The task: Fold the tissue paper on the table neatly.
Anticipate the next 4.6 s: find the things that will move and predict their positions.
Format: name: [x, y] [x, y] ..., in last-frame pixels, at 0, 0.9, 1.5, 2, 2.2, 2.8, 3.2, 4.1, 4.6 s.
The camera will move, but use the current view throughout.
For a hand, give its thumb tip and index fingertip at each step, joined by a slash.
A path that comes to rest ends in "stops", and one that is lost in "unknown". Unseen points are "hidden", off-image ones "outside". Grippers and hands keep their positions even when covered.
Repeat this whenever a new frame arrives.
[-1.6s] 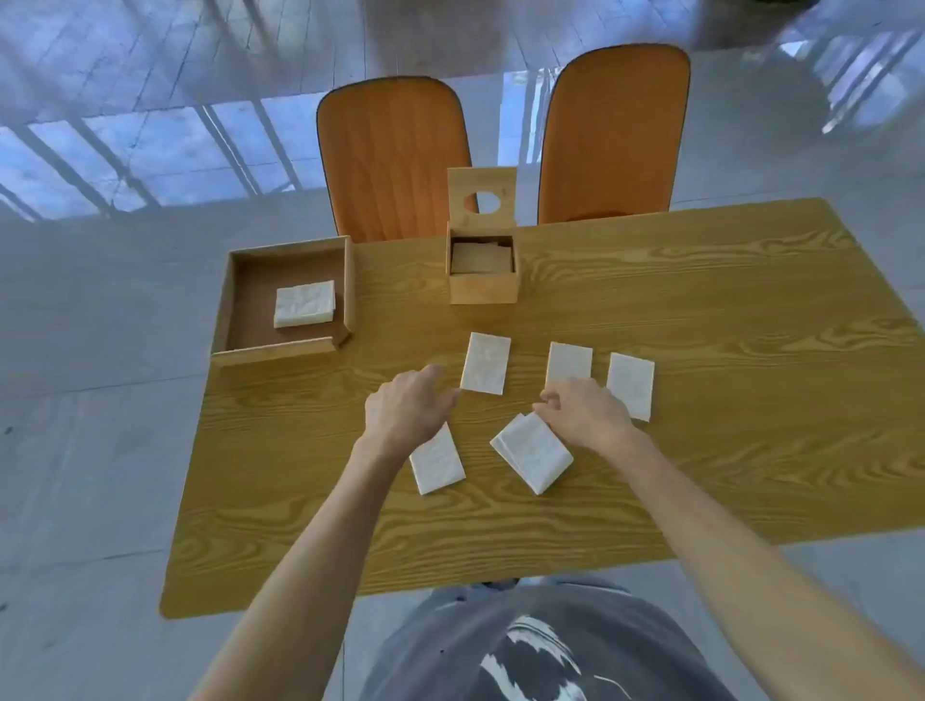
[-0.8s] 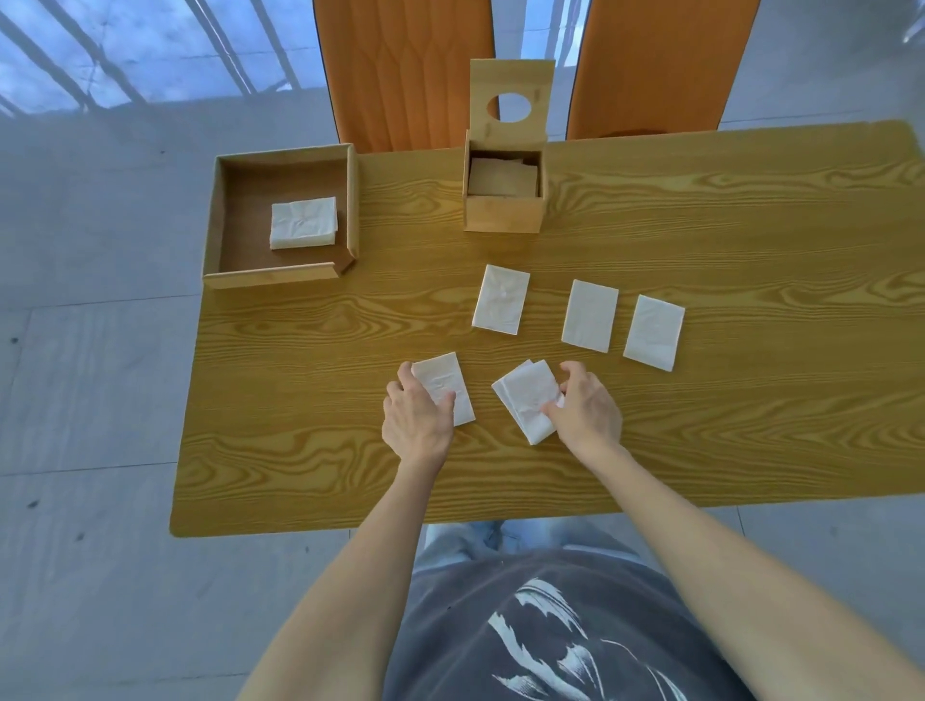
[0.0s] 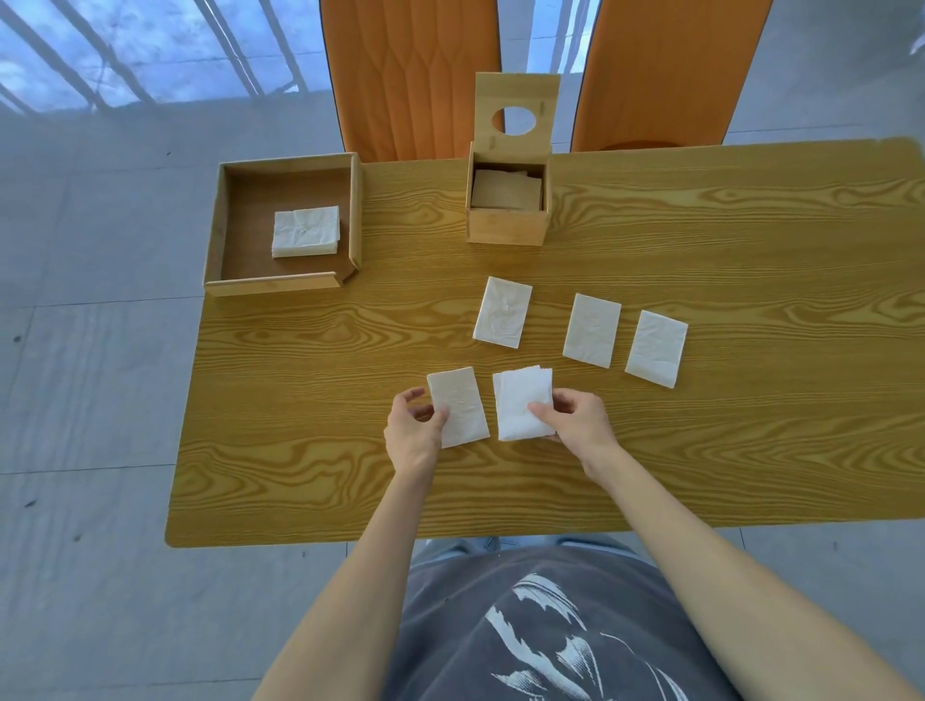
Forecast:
folded white tissue: [458, 406] [469, 394] [460, 376] [456, 377] [453, 377] [451, 378] [470, 375] [529, 364] [533, 371]
small pile of folded white tissues: [523, 403] [477, 395] hidden hidden hidden hidden hidden hidden hidden
folded white tissue: [503, 312] [503, 312] [502, 309] [502, 307] [510, 310] [456, 377] [473, 376] [528, 366] [530, 371]
left hand: [447, 404]/[424, 392] [474, 399]/[450, 383] [450, 380]/[437, 369] [444, 380]/[431, 373] [441, 378]/[432, 373] [429, 375]/[434, 378] [464, 382]/[447, 373] [515, 368]/[497, 358] [515, 375]/[496, 366]
right hand: [530, 406]/[535, 396] [478, 393]/[495, 390] [512, 318]/[538, 319] [516, 319]/[524, 320] [526, 322]/[534, 322] [473, 381]/[479, 386] [502, 367]/[520, 363] [598, 330]/[617, 331] [599, 326]/[605, 328]

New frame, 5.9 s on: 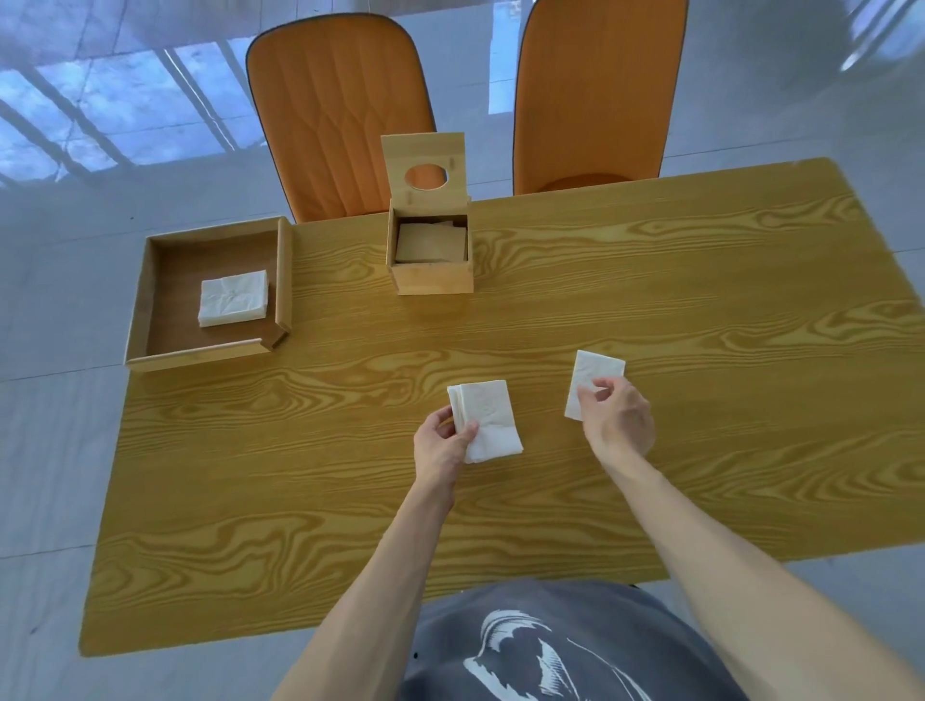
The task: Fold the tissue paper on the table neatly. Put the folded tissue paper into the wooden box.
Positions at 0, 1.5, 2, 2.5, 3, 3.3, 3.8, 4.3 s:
folded white tissue: [484, 421] [485, 422] [446, 394] [435, 409] [428, 311] [427, 236] stops
folded white tissue: [594, 383] [487, 420] hidden hidden hidden hidden hidden hidden
left hand: [476, 423]/[457, 408] [489, 423]/[460, 410] [436, 413]/[421, 391] [419, 421]/[421, 407] [400, 291]/[398, 291] [396, 215]/[390, 221] [401, 219]/[394, 221] [395, 232]/[383, 227]
right hand: [587, 382]/[599, 384] [493, 417]/[510, 413] [461, 410]/[464, 393] [459, 412]/[458, 399] [456, 305]/[462, 296] [453, 209]/[461, 220] [454, 215]/[465, 220] [462, 224]/[470, 214]

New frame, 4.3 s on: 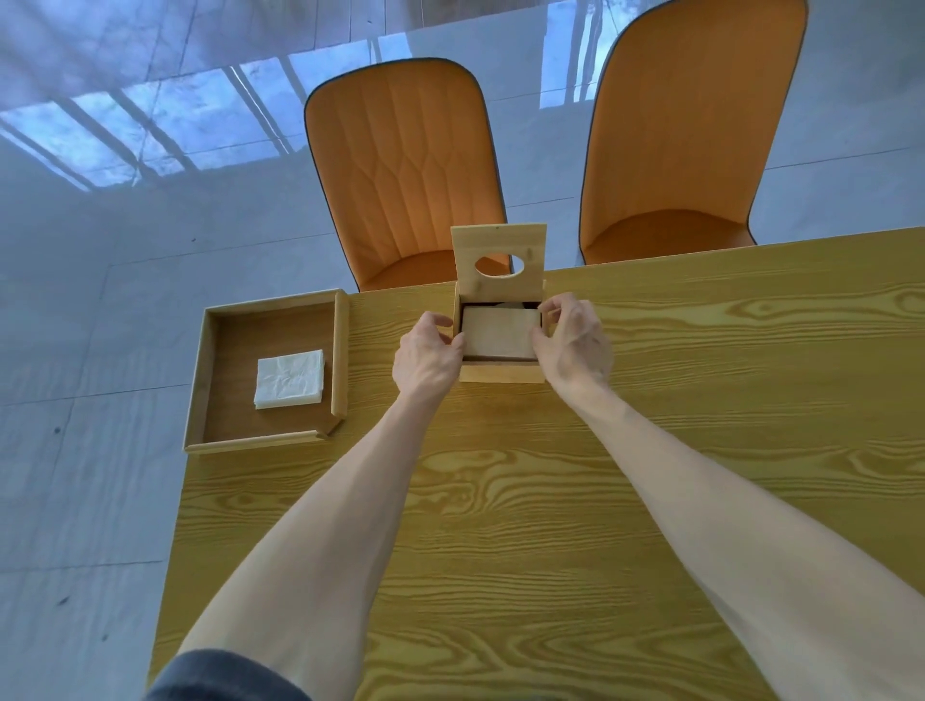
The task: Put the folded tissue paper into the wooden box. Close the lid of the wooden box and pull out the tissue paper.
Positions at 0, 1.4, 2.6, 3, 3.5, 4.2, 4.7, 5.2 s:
stack of folded white tissues: [289, 379] [286, 381] [324, 365] [454, 343] [499, 330] [500, 340] stops
wooden lid with oval hole: [500, 263] [500, 263] [500, 263] [500, 263] [500, 263] [500, 263] [498, 263] [500, 289]
left hand: [461, 330]/[447, 319] [260, 381]/[242, 379] [275, 351]/[291, 355] [413, 327]/[417, 326] [461, 302]/[455, 306] [460, 269]/[437, 230] [455, 250]/[453, 214] [454, 277]/[459, 248]
right hand: [537, 322]/[547, 310] [280, 379]/[301, 364] [328, 356]/[342, 353] [475, 331]/[483, 337] [531, 304]/[540, 311] [550, 254]/[567, 226] [545, 242]/[547, 214] [545, 283]/[550, 266]

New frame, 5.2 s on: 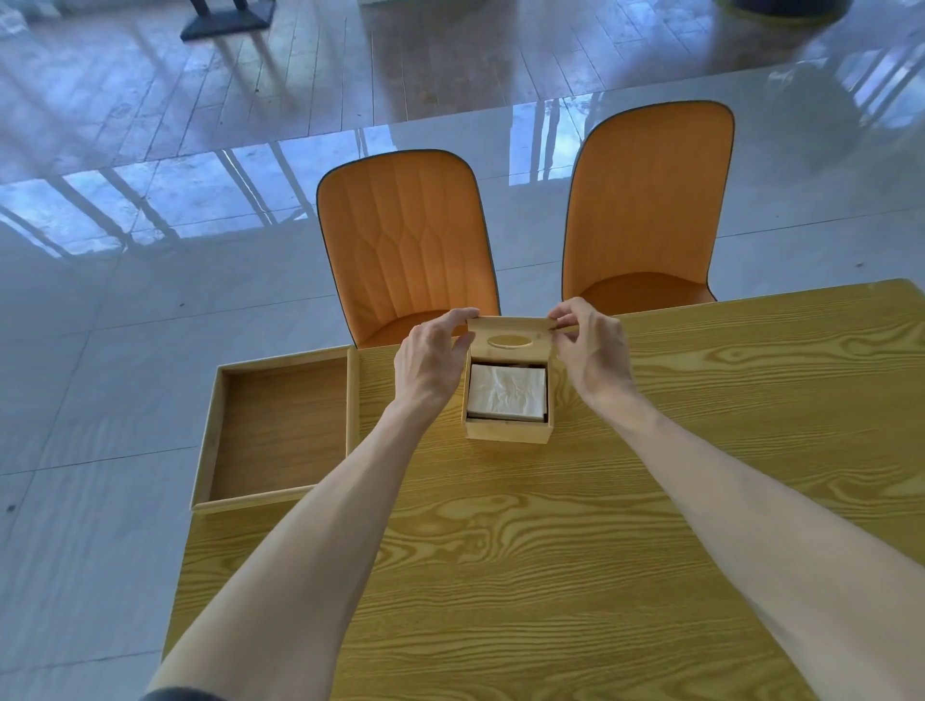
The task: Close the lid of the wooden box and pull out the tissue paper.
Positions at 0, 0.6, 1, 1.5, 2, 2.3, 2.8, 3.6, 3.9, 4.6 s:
wooden lid with oval hole: [510, 340] [508, 375] [506, 388] [497, 385] stops
left hand: [471, 330]/[474, 304] [478, 383]/[473, 380] [480, 419]/[479, 414] [495, 416]/[475, 375] stops
right hand: [550, 334]/[553, 319] [546, 388]/[549, 384] [541, 417]/[543, 411] [509, 392]/[515, 378] [504, 373]/[506, 370] [500, 376]/[503, 374] [504, 377]/[508, 375] [496, 383]/[502, 377] [503, 381]/[511, 376] [506, 373]/[515, 352]

